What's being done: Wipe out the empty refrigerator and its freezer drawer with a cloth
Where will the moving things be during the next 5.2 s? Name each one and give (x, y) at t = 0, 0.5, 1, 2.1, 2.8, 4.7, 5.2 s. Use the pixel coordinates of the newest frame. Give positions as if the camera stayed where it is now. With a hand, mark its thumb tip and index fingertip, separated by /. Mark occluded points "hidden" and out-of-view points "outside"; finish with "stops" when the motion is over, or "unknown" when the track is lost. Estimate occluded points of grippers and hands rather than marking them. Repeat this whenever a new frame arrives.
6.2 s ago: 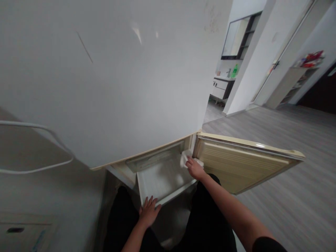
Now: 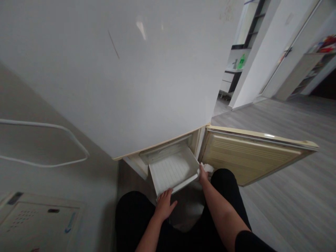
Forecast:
white cleaning cloth: hidden (179, 188) (190, 182) (197, 175) (194, 176) (186, 190) (188, 198)
large white freezer drawer: (173, 172) (175, 173) (175, 172) (176, 173) (173, 159) (169, 156) (169, 156)
short white freezer drawer: hidden hidden hidden hidden (170, 177) (174, 170) (176, 174)
left hand: (175, 202)/(172, 190) (174, 195)/(172, 185) (183, 199)/(181, 189) (182, 183)/(184, 182) (169, 161)/(172, 161) (177, 172)/(178, 174) (180, 175)/(181, 176)

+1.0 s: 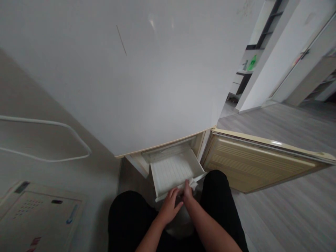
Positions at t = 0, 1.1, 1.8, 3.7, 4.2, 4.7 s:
white cleaning cloth: (191, 185) (199, 178) (196, 179) (186, 192) (188, 201) (190, 189)
large white freezer drawer: (176, 173) (177, 174) (175, 160) (171, 156) stops
short white freezer drawer: hidden hidden (171, 177) (175, 171) (177, 174) (179, 175)
left hand: (182, 202)/(182, 191) (183, 185)/(185, 184) (171, 161)/(174, 161) (178, 173)/(179, 175) (181, 176)/(182, 177) (187, 176)/(190, 178)
right hand: (187, 176)/(184, 179) (199, 175)/(199, 171) (195, 176)/(193, 174) (190, 213)/(187, 212) (191, 213)/(190, 213) (192, 182)/(189, 182)

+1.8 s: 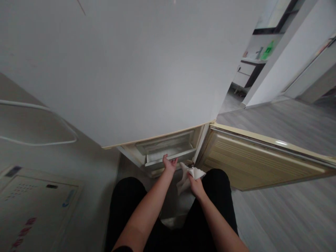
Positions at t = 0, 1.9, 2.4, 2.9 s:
white cleaning cloth: (189, 175) (179, 186) (180, 196) (183, 184)
short white freezer drawer: (164, 171) (171, 164) (172, 168) (173, 169)
left hand: (166, 155)/(169, 155) (174, 167)/(174, 169) (176, 170)/(178, 171) (181, 171)/(184, 173)
right hand: (188, 173)/(187, 170) (180, 208)/(178, 206) (182, 208)/(181, 207) (185, 178)/(183, 178)

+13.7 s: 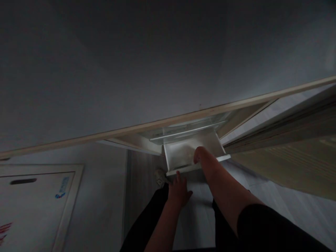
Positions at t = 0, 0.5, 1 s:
left hand: (191, 193)/(185, 177) (195, 192)/(187, 177) (210, 188)/(203, 174)

